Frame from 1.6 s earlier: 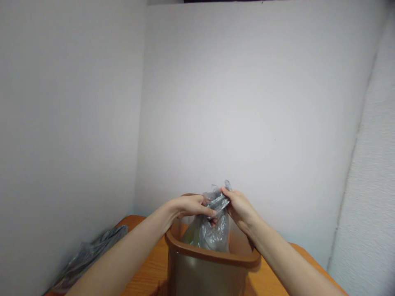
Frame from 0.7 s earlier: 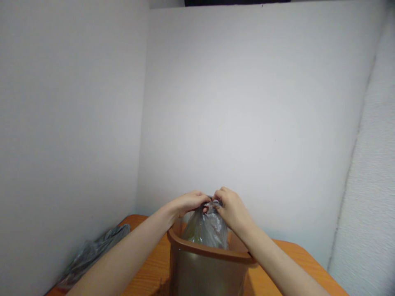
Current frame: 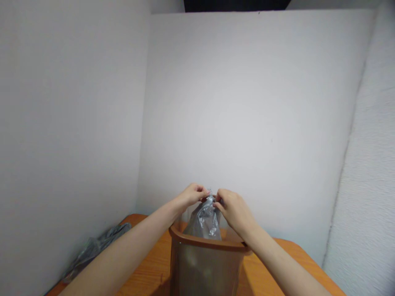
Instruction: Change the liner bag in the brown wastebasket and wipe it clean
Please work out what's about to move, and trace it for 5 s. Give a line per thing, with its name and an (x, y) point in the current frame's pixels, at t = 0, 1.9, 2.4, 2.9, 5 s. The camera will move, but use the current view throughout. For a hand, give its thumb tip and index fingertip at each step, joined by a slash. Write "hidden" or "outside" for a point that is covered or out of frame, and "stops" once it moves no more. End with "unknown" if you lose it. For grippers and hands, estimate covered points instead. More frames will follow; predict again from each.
brown translucent wastebasket: (207, 260) (206, 256) (208, 257) (209, 258) (216, 249)
clear liner bag full of trash: (205, 235) (293, 196) (329, 263) (311, 266) (319, 273)
left hand: (212, 192)/(210, 196) (184, 205)/(187, 210) unknown
right hand: (218, 203)/(218, 205) (300, 135)/(301, 141) (329, 213)/(329, 220) (305, 256)/(302, 245) outside

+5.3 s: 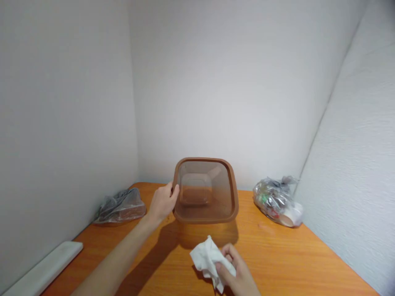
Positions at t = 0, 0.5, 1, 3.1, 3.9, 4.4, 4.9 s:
brown translucent wastebasket: (204, 190) (205, 217) stops
white paper wipe: (211, 261) (223, 271) (211, 288) outside (224, 293) (220, 288) (219, 271)
left hand: (178, 186)/(177, 193) (174, 218)/(175, 216) (182, 252)/(180, 252) (205, 287)/(209, 294) (211, 286)/(216, 266) (207, 295)/(218, 276) (175, 231)/(170, 214)
right hand: (216, 261)/(222, 263) (228, 272)/(233, 259) (217, 283)/(219, 281) outside (232, 291)/(232, 266) unknown

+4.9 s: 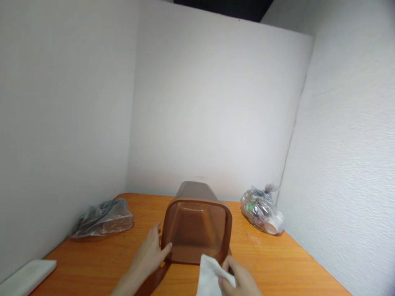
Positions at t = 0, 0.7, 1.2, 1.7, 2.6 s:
brown translucent wastebasket: (197, 224) (203, 221) (203, 221) (204, 223) (206, 219)
white paper wipe: (213, 278) (187, 248) (185, 224) (189, 232) (197, 249)
left hand: (167, 241)/(162, 223) (175, 236)/(181, 222) (175, 238)/(180, 222) (174, 239)/(179, 222) (177, 214)/(183, 201)
right hand: (223, 270)/(223, 272) (185, 266)/(184, 247) (181, 240)/(178, 229) unknown

